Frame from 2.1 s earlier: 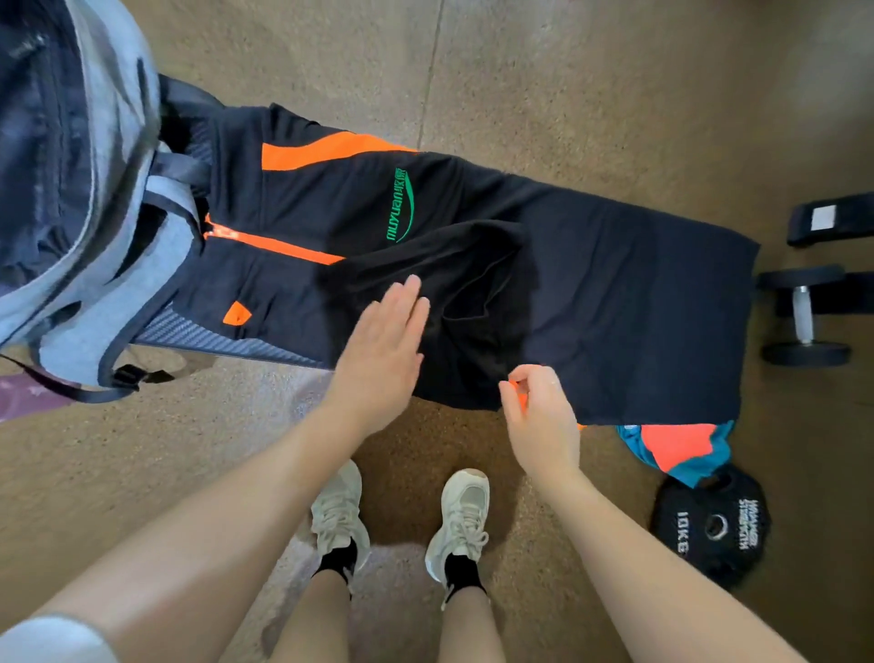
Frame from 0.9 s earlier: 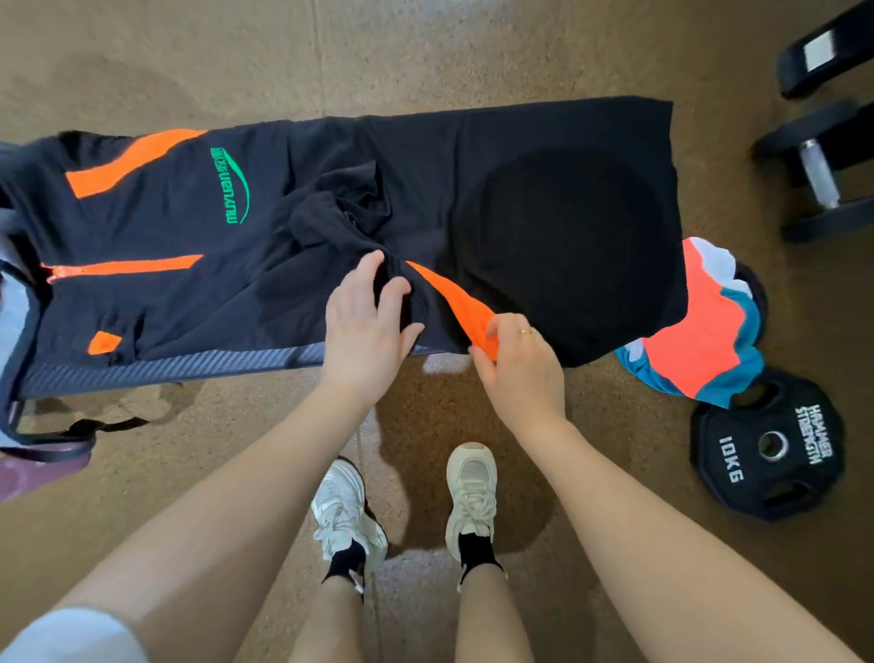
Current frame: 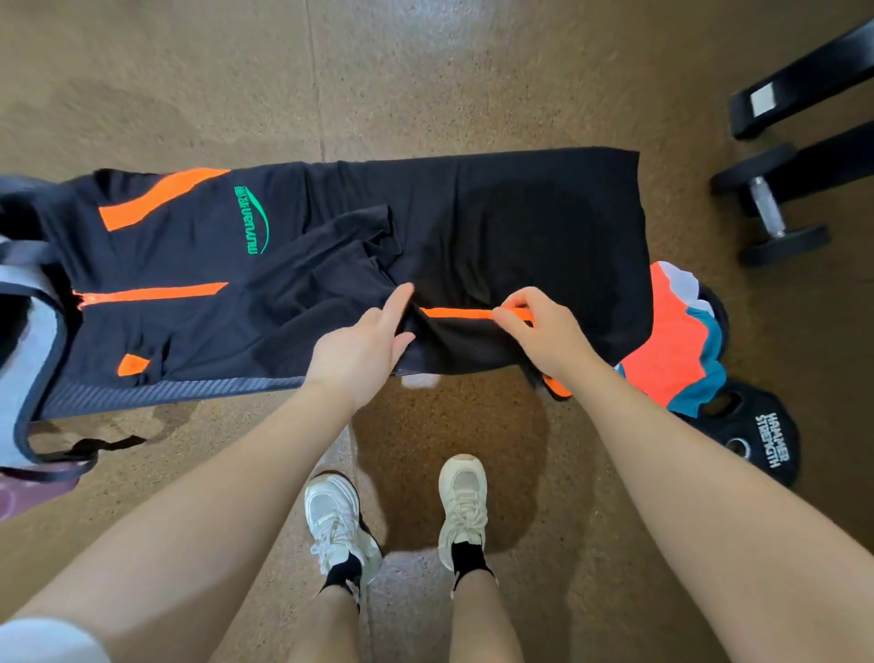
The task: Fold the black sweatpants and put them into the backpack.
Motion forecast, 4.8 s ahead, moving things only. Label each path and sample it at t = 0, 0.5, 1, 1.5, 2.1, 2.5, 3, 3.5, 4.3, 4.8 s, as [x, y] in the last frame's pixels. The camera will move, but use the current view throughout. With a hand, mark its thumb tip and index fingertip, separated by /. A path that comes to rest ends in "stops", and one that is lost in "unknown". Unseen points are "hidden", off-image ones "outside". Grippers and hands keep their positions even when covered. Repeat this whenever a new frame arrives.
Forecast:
black garment with orange stripes: [362, 269] [351, 267] [387, 266] [423, 262] [405, 262] [405, 262] [371, 266] [346, 258] [321, 264] [324, 264]
left hand: [411, 329]/[405, 277] [405, 327]/[385, 303] [563, 339]/[542, 309] [518, 352]/[522, 341] [498, 324]/[450, 277] [435, 320]/[423, 290] [287, 286]/[274, 258] [197, 274]/[193, 278] [189, 331]/[178, 302] [284, 314]/[231, 240]
right hand: [497, 308]/[501, 309] [615, 325]/[611, 322] [581, 327]/[584, 294] [695, 310]/[679, 303] [560, 356]/[546, 301] [549, 320]/[542, 282] [331, 283]/[361, 269] [386, 239]/[389, 249] [334, 220]/[339, 212] [326, 251]/[304, 218]

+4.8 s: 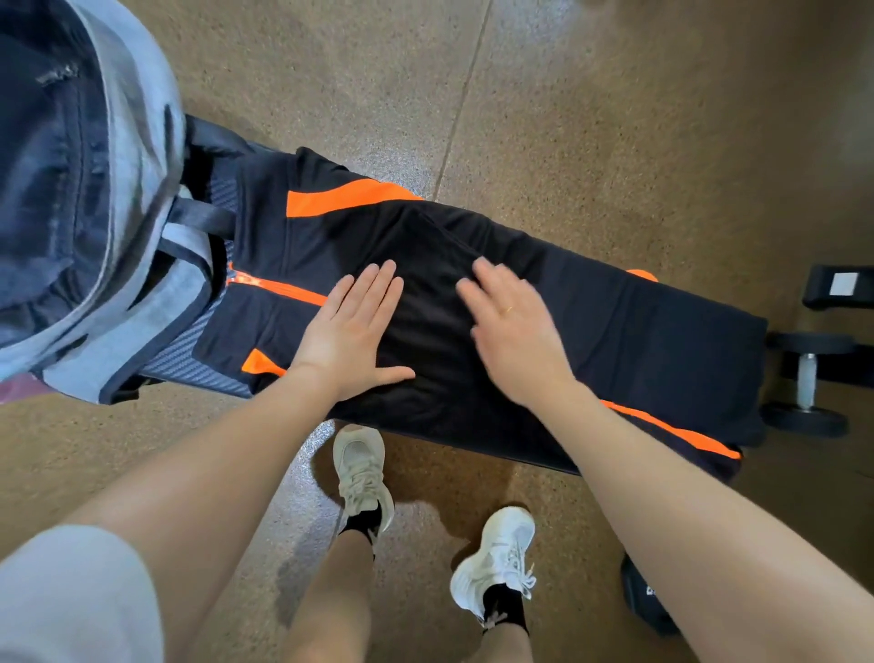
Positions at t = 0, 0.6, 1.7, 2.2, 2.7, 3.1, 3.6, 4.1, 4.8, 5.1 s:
black garment with orange stripes: [478, 335] [494, 319] [488, 234] [505, 279] [505, 312] [508, 318] [517, 326] [507, 329] [496, 326] [532, 317]
left hand: [418, 365]/[395, 271] [357, 213]/[355, 178] [396, 99]/[392, 107] [374, 149]/[367, 160] [379, 175]/[374, 207] [369, 184]/[338, 182] [386, 242]/[373, 255] [341, 254]/[340, 267] [597, 261]/[577, 245] [620, 259]/[602, 263]
right hand: [484, 322]/[474, 281] [463, 203]/[452, 197] [394, 119]/[373, 128] [530, 225]/[531, 205] [464, 307]/[458, 257] [447, 276]/[449, 290] [540, 288]/[554, 309] [489, 366]/[480, 391] [638, 253]/[617, 247] [616, 258]/[584, 251]

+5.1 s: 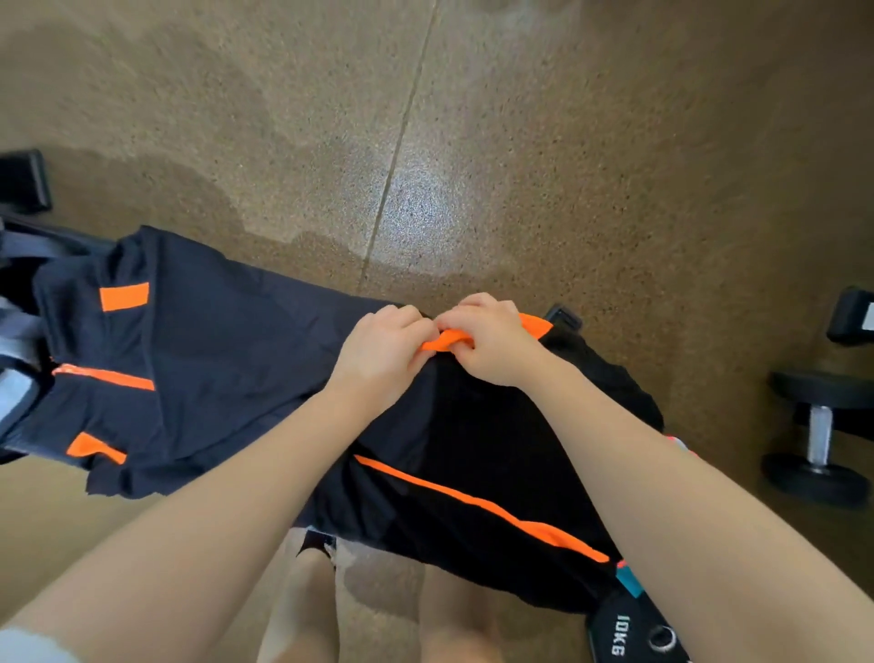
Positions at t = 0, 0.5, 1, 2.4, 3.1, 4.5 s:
black garment with orange stripes: [335, 410] [326, 422] [327, 425] [396, 429] [373, 427] [355, 429]
left hand: [435, 348]/[429, 347] [410, 400]/[416, 402] [492, 452]/[512, 415] [570, 377]/[560, 339] [494, 450]/[512, 427] [318, 470]/[318, 424]
right hand: [455, 337]/[424, 328] [608, 466]/[598, 446] [651, 411]/[669, 409] [718, 432]/[724, 430] [638, 458]/[641, 428] [389, 496]/[391, 465]

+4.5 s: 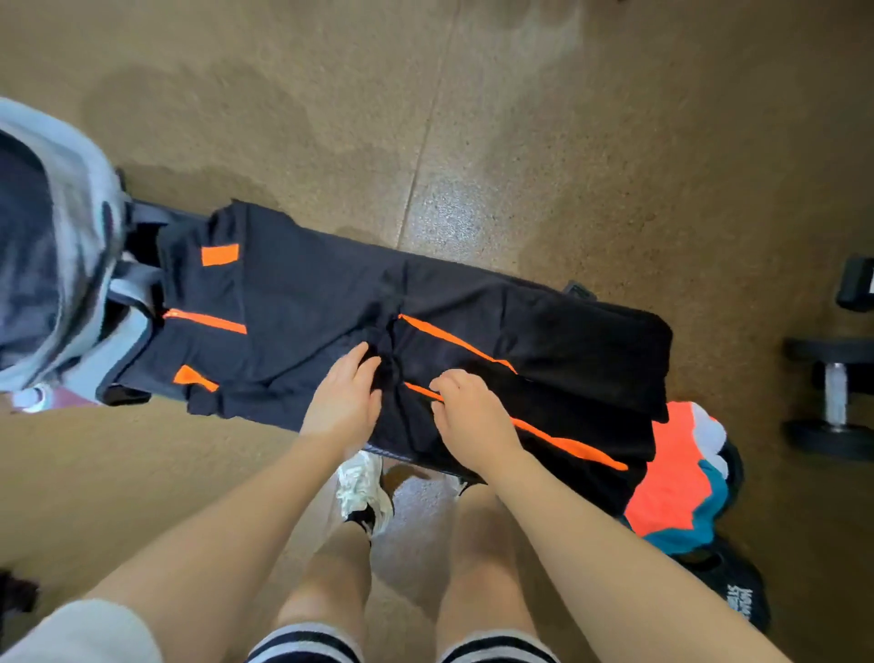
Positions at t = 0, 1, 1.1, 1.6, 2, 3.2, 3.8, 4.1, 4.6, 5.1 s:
black garment with orange stripes: [403, 349] [334, 354] [342, 353] [355, 354] [353, 360] [399, 378] [395, 370] [404, 376] [422, 390] [353, 369]
left hand: [372, 388]/[370, 353] [224, 340]/[241, 342] [247, 323]/[252, 334] [250, 326]/[257, 335] [253, 357]/[244, 340] [584, 509]/[568, 492] [587, 487]/[548, 498] [601, 496]/[593, 502] [639, 530]/[609, 541] [446, 489]/[440, 493]
right hand: [432, 403]/[431, 383] [303, 363]/[296, 383] [345, 348]/[335, 360] [341, 345]/[362, 346] [370, 356]/[365, 349] [723, 482]/[718, 492] [659, 346]/[653, 334] [652, 350]/[647, 335] [703, 381]/[700, 376] [477, 342]/[469, 343]

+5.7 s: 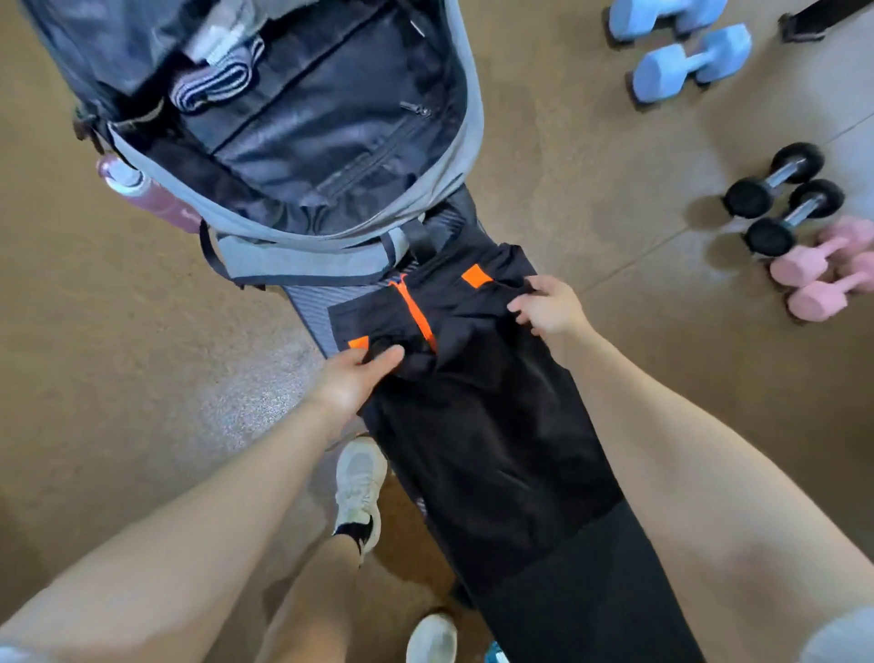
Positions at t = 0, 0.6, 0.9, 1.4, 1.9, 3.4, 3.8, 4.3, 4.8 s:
black garment with orange stripes: [478, 410] [478, 394] [470, 391] [468, 393] [465, 382] [500, 434] [475, 388] [456, 351] [453, 345]
left hand: [398, 342]/[391, 360] [338, 319]/[350, 321] [311, 324]/[324, 310] [450, 407]/[406, 332] [478, 469]/[427, 401] [457, 583]/[413, 589] [417, 516]/[391, 477] [339, 309]/[336, 317] [428, 376]/[382, 287]
right hand: [517, 302]/[511, 287] [517, 244]/[510, 249] [506, 228]/[507, 228] [451, 371]/[437, 322] [562, 403]/[572, 362] [672, 493]/[706, 486] [644, 394]/[623, 372] [539, 255]/[543, 266] [440, 347]/[438, 297]

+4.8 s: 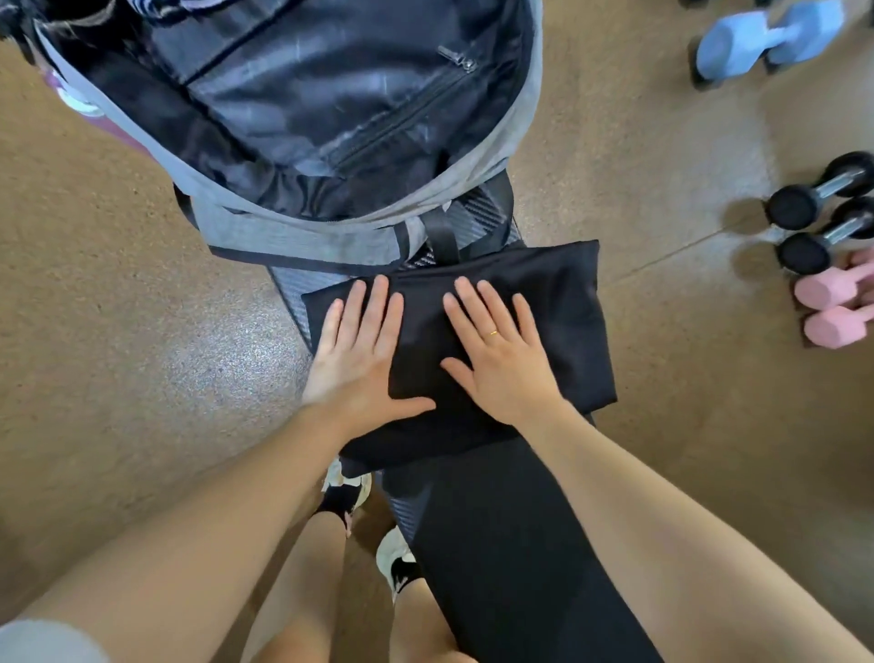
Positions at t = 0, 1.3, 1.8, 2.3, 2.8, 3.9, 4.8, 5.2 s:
black garment with orange stripes: [462, 353] [510, 551] [450, 423] [456, 403] [497, 398] [432, 390] [443, 413] [323, 85]
left hand: [431, 391]/[389, 283] [379, 547]/[381, 518] [356, 334]/[332, 315] [464, 465]/[493, 395] [522, 431]/[554, 375] [388, 345]/[370, 300] [428, 373]/[425, 340] outside
right hand: [448, 358]/[452, 298] [607, 540]/[590, 518] [549, 365]/[560, 358] [557, 424]/[574, 413] [575, 412]/[602, 373] [390, 408]/[427, 315] [499, 414]/[500, 365] outside/[443, 64]

